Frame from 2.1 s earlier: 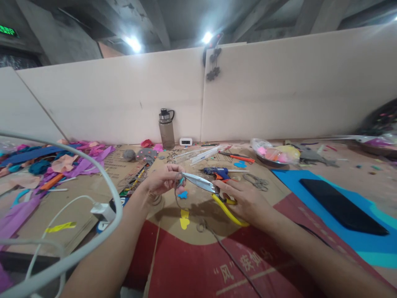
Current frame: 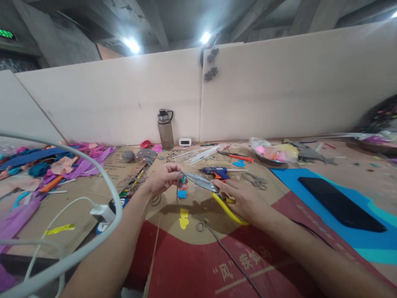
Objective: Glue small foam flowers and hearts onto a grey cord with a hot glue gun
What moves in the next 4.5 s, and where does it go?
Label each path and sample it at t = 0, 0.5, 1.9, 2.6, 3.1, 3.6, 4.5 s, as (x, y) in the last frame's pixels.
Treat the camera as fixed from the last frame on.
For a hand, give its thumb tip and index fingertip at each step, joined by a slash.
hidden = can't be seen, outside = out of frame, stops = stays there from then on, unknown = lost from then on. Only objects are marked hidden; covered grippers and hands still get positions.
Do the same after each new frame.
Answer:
yellow-handled scissors: (215, 190) (217, 188) (207, 176) (204, 178) (207, 182) stops
grey cord with ball end: (181, 180) (180, 177) (174, 163) (175, 167) (176, 170) stops
left hand: (184, 175)/(182, 175) (181, 172)/(181, 172) (175, 159)/(174, 161) (177, 163)/(176, 165) (178, 165)/(175, 167) stops
right hand: (222, 195)/(211, 183) (220, 196)/(212, 183) (213, 185)/(204, 171) (209, 186)/(203, 173) (210, 188)/(203, 175) (211, 188)/(203, 175) (215, 185)/(205, 175)

